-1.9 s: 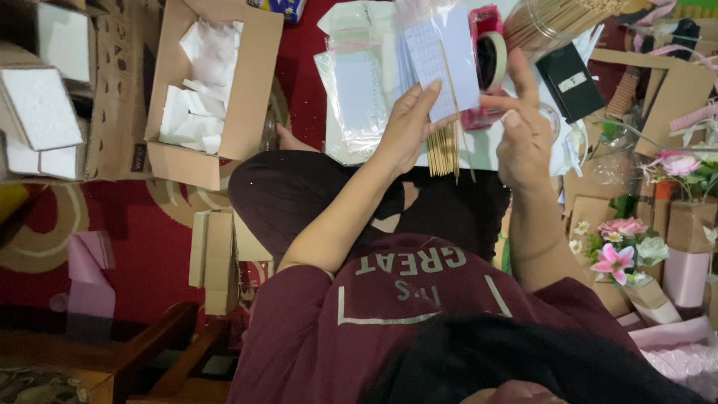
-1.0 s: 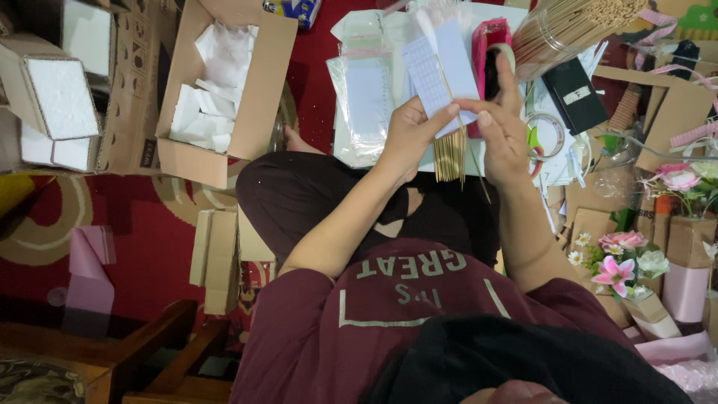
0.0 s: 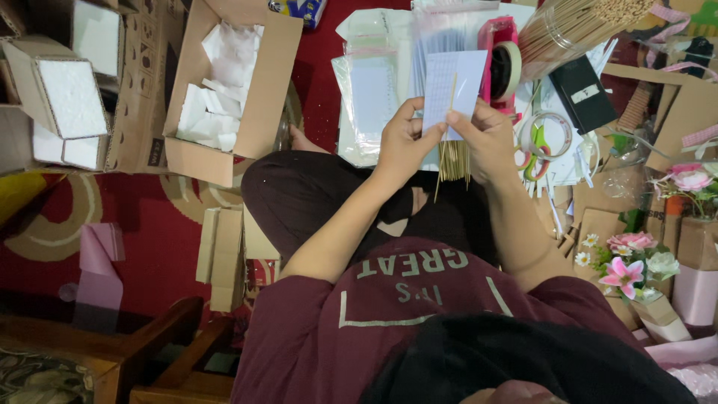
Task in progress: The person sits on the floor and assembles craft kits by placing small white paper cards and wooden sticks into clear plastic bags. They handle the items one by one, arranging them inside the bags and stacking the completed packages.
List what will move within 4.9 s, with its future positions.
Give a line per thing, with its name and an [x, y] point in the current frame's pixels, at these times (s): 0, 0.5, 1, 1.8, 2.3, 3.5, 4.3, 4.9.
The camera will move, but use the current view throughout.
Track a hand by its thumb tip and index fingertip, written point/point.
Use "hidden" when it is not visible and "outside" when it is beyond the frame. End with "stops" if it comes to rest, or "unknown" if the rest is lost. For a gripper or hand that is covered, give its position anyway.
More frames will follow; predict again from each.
white card in clear sleeve: [453, 90] [429, 107] [483, 61] [468, 65] hidden hidden hidden hidden
wooden stick: [445, 137] [432, 163] [477, 130] [472, 131] hidden hidden hidden hidden
white card in clear sleeve: [370, 95] [370, 95] [370, 95] [370, 95] [370, 95] [353, 107] [385, 149] [376, 137]
left hand: [446, 125]/[439, 104] [431, 135]/[426, 129] [464, 95]/[470, 78] [447, 101]/[463, 86] [381, 92]/[358, 85] [341, 116]/[342, 117] [383, 173]/[379, 165] [383, 162]/[370, 153]
right hand: [442, 114]/[443, 116] [435, 147]/[450, 121] [481, 151]/[486, 143] [473, 140]/[480, 124] [489, 123]/[491, 120] unknown

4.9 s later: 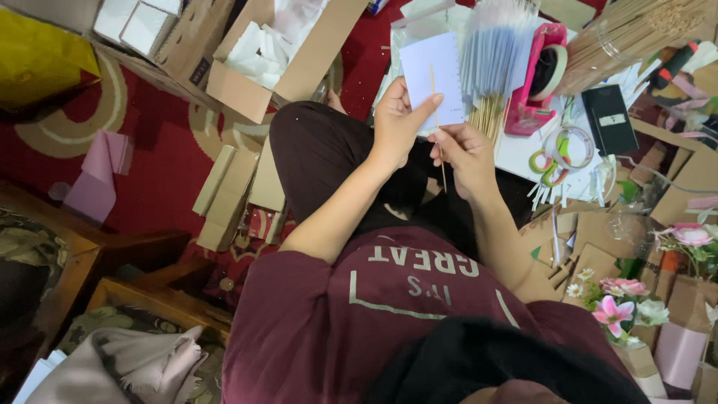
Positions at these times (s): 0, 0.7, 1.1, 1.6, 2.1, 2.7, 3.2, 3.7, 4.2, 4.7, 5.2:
white card in clear sleeve: [433, 80] [454, 85] [519, 81] [534, 91] [530, 94] [530, 92] [533, 92] [498, 84] [479, 78] stops
wooden stick: [439, 129] [456, 130] [508, 126] [516, 133] [513, 135] [514, 133] [512, 135] [483, 130] [463, 129] stops
left hand: [438, 96]/[427, 86] [454, 108]/[453, 108] [512, 105]/[515, 102] [525, 110]/[529, 105] [522, 112]/[528, 106] [524, 110]/[529, 105] [524, 110]/[528, 104] [490, 108]/[494, 108] [469, 103]/[472, 106] stops
right hand: [439, 133]/[437, 129] [473, 132]/[475, 124] [566, 95]/[557, 104] [557, 92]/[558, 100] [561, 99]/[559, 95] [548, 117]/[548, 122] [551, 123]/[545, 121] [569, 110]/[544, 101] [510, 84]/[477, 71] [503, 84]/[473, 74] [502, 85]/[478, 67]

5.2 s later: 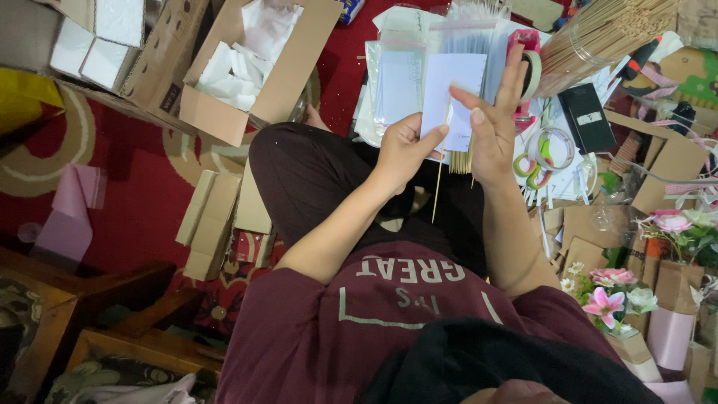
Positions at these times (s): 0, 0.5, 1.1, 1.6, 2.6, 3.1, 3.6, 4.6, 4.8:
white card in clear sleeve: [452, 100] [448, 102] [447, 102] [446, 101] [443, 109] [443, 112] [448, 126] [453, 140] [482, 130]
wooden stick: [442, 154] [442, 155] [440, 155] [440, 155] [443, 153] [440, 155] [437, 164] [446, 178] [470, 166]
left hand: [445, 128]/[448, 128] [443, 130]/[448, 126] [441, 129]/[445, 128] [442, 130]/[445, 128] [440, 138]/[436, 153] [437, 140]/[436, 148] [445, 151]/[437, 146] [454, 135]/[440, 142] [485, 127]/[486, 124]
right hand: [477, 108]/[451, 90] [485, 112]/[453, 96] [474, 113]/[445, 98] [467, 112]/[443, 93] [441, 108]/[445, 102] [439, 113]/[485, 78] [442, 119]/[446, 105] [515, 109]/[518, 104] [544, 106]/[543, 112]

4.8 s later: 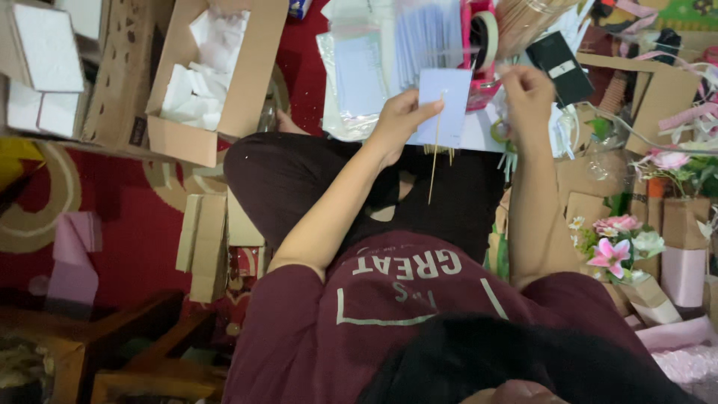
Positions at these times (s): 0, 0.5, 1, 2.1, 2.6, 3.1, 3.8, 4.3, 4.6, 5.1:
white card in clear sleeve: [440, 107] [463, 93] [465, 92] [388, 72] [377, 79] [374, 81] [385, 95] [389, 105] [386, 122] [398, 57]
wooden stick: [435, 146] [454, 139] [457, 137] [416, 111] [414, 132] [411, 132] [398, 143] [395, 154] [397, 168] [417, 100]
left hand: [441, 103]/[444, 99] [461, 87]/[467, 84] [463, 86]/[470, 83] [390, 78]/[393, 66] [375, 84]/[385, 72] [388, 102]/[388, 80] [398, 128]/[383, 86] [395, 140]/[378, 104] [396, 152]/[384, 127] [415, 90]/[406, 85]
right hand: [503, 68]/[503, 74] [492, 67]/[493, 70] [493, 89]/[493, 88] [499, 95]/[496, 92] [432, 105]/[399, 107] [425, 107]/[398, 102] [392, 126]/[393, 109] [388, 129]/[391, 135] [391, 137]/[391, 140] [431, 141]/[438, 132]

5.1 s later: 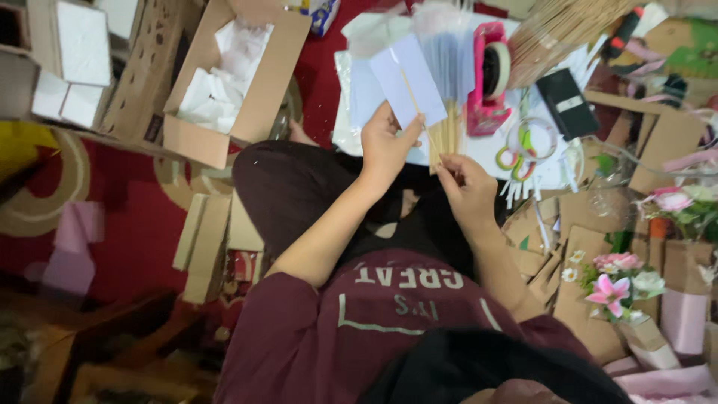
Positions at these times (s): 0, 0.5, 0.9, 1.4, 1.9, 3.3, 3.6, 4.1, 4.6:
white card in clear sleeve: [408, 84] [543, 30] [492, 37] [457, 63] hidden hidden hidden hidden hidden
wooden stick: [424, 126] [528, 98] [491, 98] [464, 126] hidden hidden hidden hidden hidden
white card in clear sleeve: [373, 89] [373, 89] [373, 89] [373, 89] [373, 89] [372, 103] [373, 102] [407, 91] [392, 91]
left hand: [423, 116]/[414, 110] [460, 39]/[508, 7] [460, 53]/[470, 54] [437, 63]/[456, 60] [374, 95]/[353, 86] [348, 106]/[349, 103] [349, 104]/[348, 99] [375, 98]/[387, 95] [380, 107]/[374, 93]
right hand: [434, 165]/[442, 157] [509, 134]/[517, 125] [486, 120]/[494, 105] [467, 132]/[467, 118] [519, 88]/[526, 87] [585, 4]/[584, 8] outside [410, 71]/[424, 81] [396, 119]/[410, 87]

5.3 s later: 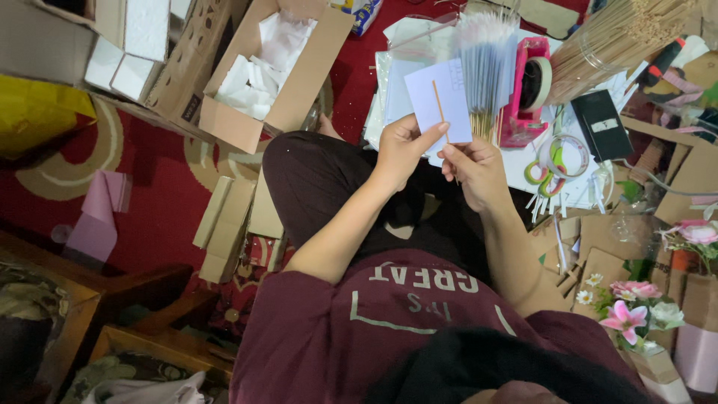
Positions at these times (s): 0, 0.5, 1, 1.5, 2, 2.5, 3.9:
white card in clear sleeve: [440, 105] [480, 101] [526, 105] [524, 109] [522, 107] [531, 109] [472, 111]
wooden stick: [447, 135] [482, 136] [519, 136] [517, 139] [517, 138] [524, 139] [474, 148]
left hand: [445, 124]/[440, 124] [478, 120]/[455, 133] [522, 125]/[524, 120] [520, 128]/[523, 121] [520, 126]/[522, 121] [525, 122]/[526, 121] [473, 136]/[476, 113]
right hand: [447, 146]/[446, 145] [554, 110]/[554, 115] [545, 111]/[539, 114] [550, 109]/[555, 111] [539, 135]/[544, 141] [546, 136]/[543, 148] [504, 112]/[478, 96]

